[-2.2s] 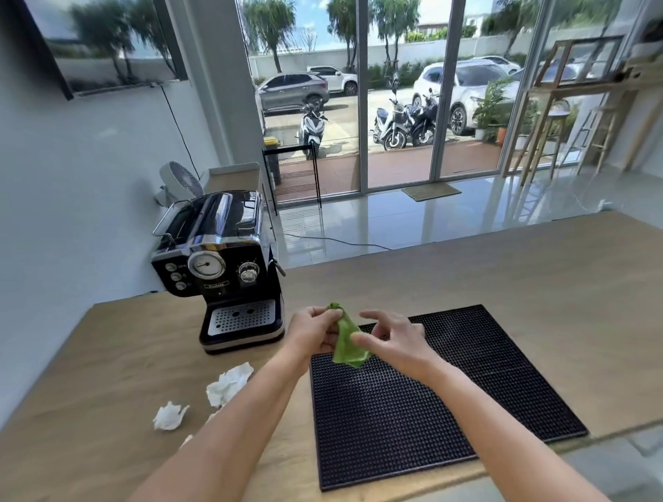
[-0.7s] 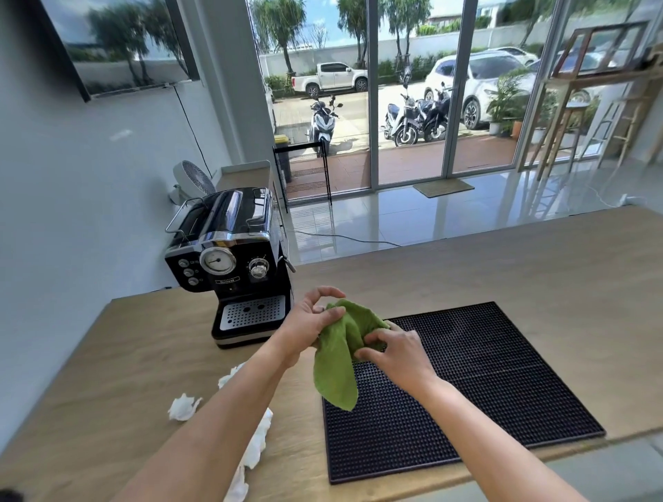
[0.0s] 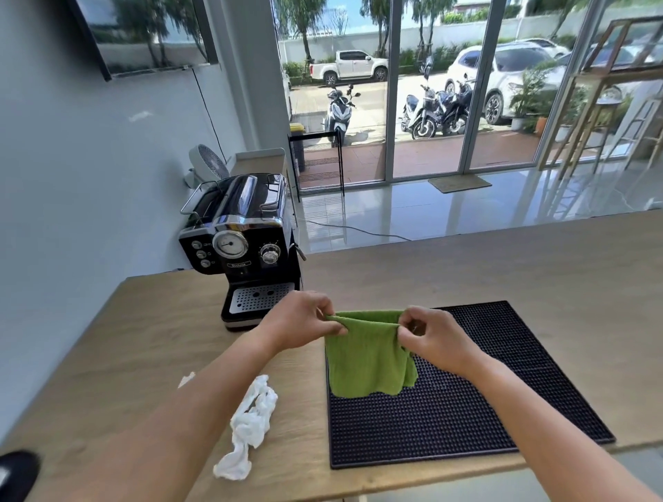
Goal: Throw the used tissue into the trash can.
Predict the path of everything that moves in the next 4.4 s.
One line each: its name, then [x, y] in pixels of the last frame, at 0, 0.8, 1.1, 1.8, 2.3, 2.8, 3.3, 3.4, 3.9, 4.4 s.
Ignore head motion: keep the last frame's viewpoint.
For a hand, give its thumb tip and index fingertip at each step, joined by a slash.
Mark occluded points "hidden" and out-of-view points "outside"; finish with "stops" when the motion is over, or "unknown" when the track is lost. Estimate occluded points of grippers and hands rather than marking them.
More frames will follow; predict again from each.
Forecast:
green cloth: [369, 352] [375, 409] [367, 399] [367, 399] [367, 399] [367, 399] hidden hidden hidden hidden
long crumpled white tissue: [245, 440] [245, 440] [245, 440] [182, 435] [62, 455] outside outside outside outside hidden
crumpled white tissue: [259, 394] [259, 394] [259, 394] [221, 367] [156, 422] outside outside outside outside hidden
small white tissue ball: [186, 380] [186, 380] [186, 380] [186, 380] [175, 395] hidden hidden hidden hidden hidden
left hand: [346, 332]/[329, 324] [340, 374]/[341, 360] [307, 374]/[307, 358] [202, 450]/[212, 438] [120, 457]/[133, 443] outside outside outside outside outside
right hand: [399, 331]/[402, 338] [390, 361]/[393, 352] [360, 361]/[364, 337] [255, 365]/[249, 355] [184, 397]/[187, 384] outside outside outside outside outside

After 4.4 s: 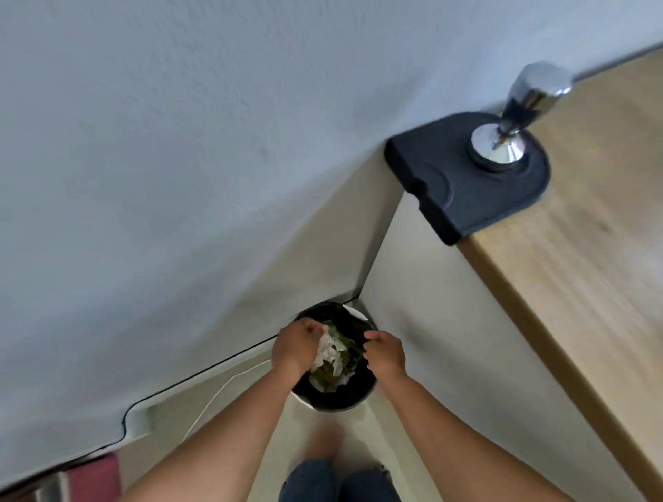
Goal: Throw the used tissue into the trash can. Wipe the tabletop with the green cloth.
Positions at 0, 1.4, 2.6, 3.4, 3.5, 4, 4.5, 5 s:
left hand: [323, 326]/[327, 336] outside outside outside outside outside outside outside

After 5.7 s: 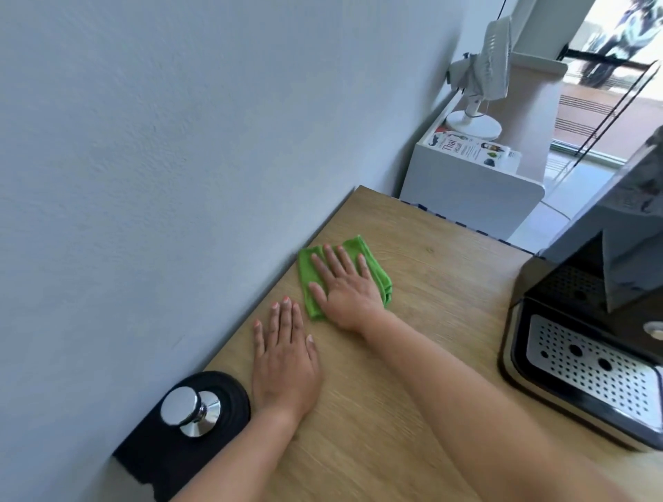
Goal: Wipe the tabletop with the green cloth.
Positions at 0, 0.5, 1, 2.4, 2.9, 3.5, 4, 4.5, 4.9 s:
green cloth: [343, 275] [373, 295] [414, 394] outside outside outside [467, 467] [481, 442] [453, 480]
left hand: [308, 334]/[292, 301] [308, 330]/[292, 297] [291, 376]/[290, 336] [435, 467]/[424, 411] [440, 475]/[431, 418] [364, 407]/[354, 363] [362, 404]/[356, 361] [306, 356]/[296, 319] [297, 338]/[284, 306]
right hand: [312, 280]/[317, 251] [339, 296]/[349, 266] [372, 383]/[391, 345] outside outside outside/[439, 462] [425, 454]/[444, 404] [437, 425]/[456, 379] [416, 494]/[407, 428]

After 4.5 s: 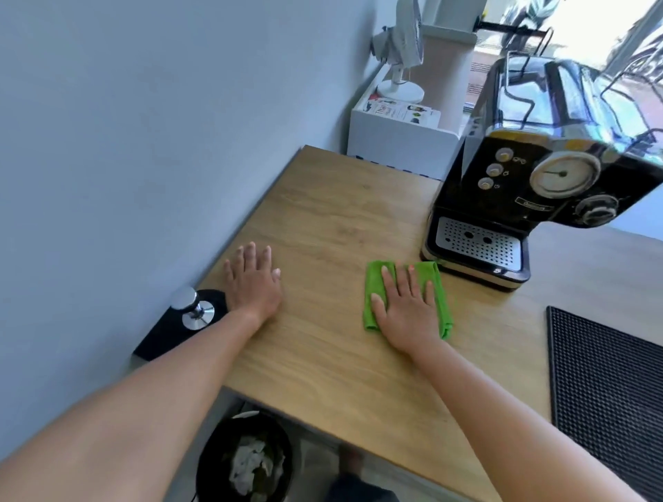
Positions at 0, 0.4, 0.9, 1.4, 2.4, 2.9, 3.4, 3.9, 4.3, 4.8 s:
green cloth: [406, 298] [386, 317] [336, 296] [307, 204] [377, 269] [308, 385] [374, 345] [458, 339] [480, 407] [450, 396]
left hand: [274, 268]/[263, 244] [266, 257]/[252, 237] [262, 258]/[253, 236] [263, 256]/[250, 234] [261, 252]/[249, 233] [251, 271]/[245, 249] [323, 298]/[320, 272] [342, 298]/[337, 270] [344, 298]/[339, 270] [349, 290]/[340, 265]
right hand: [375, 292]/[387, 265] [363, 331]/[353, 296] [311, 312]/[303, 280] [281, 207]/[288, 187] [352, 278]/[350, 251] [277, 409]/[261, 370] [334, 345]/[349, 310] [423, 327]/[447, 301] [452, 406]/[455, 362] [422, 401]/[422, 355]

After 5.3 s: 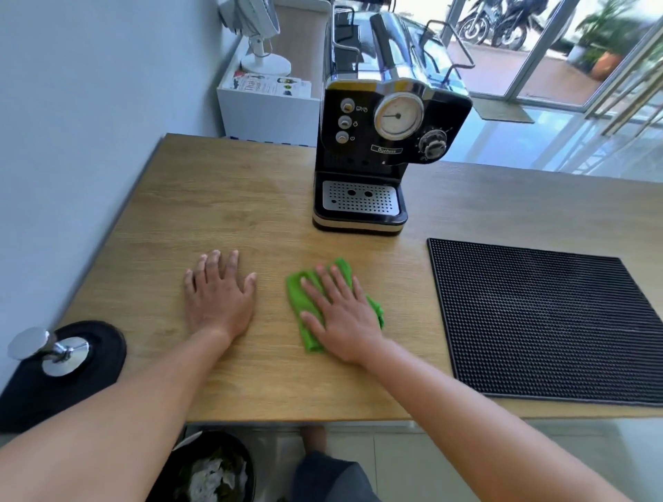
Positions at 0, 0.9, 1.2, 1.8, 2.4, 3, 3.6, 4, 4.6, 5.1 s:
green cloth: [331, 304] [387, 302] [329, 272] [258, 277] [223, 208] [233, 180] [246, 229] [266, 312] [299, 314] [344, 352]
left hand: [250, 274]/[230, 252] [252, 274]/[235, 252] [235, 268]/[228, 249] [160, 248]/[136, 231] [145, 249]/[131, 230] [146, 247]/[133, 228] [140, 249]/[124, 229] [170, 270]/[151, 249] [218, 313]/[203, 285] [278, 298]/[272, 277]
right hand: [304, 310]/[306, 274] [361, 310]/[362, 276] [298, 271]/[317, 244] [226, 289]/[232, 255] [195, 211]/[207, 188] [205, 182]/[218, 162] [225, 241]/[218, 215] [247, 335]/[226, 306] [271, 327]/[269, 291] [356, 339]/[348, 357]

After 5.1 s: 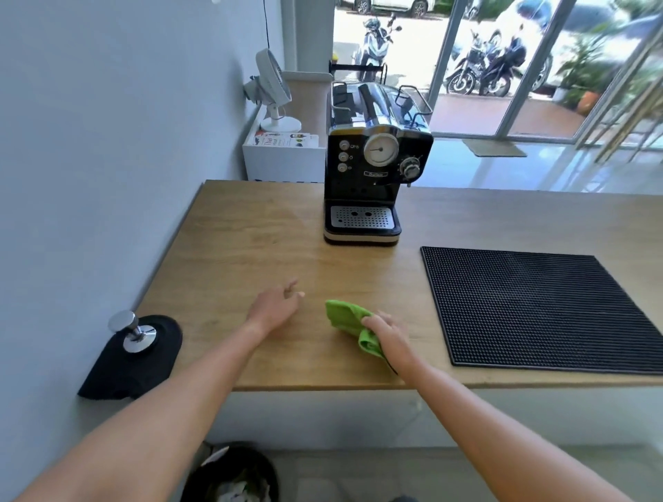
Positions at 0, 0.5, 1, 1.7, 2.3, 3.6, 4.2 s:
green cloth: [354, 325] [451, 329] [503, 350] [483, 329] [479, 327] [488, 336] [484, 332]
left hand: [302, 292]/[296, 279] [446, 304]/[436, 315] [478, 322]/[474, 330] [466, 288]/[447, 291] [448, 291]/[437, 296] [487, 311]/[460, 302] [454, 296]/[450, 295]
right hand: [363, 314]/[358, 329] [462, 298]/[443, 304] [520, 317]/[518, 324] [508, 299]/[511, 305] stops

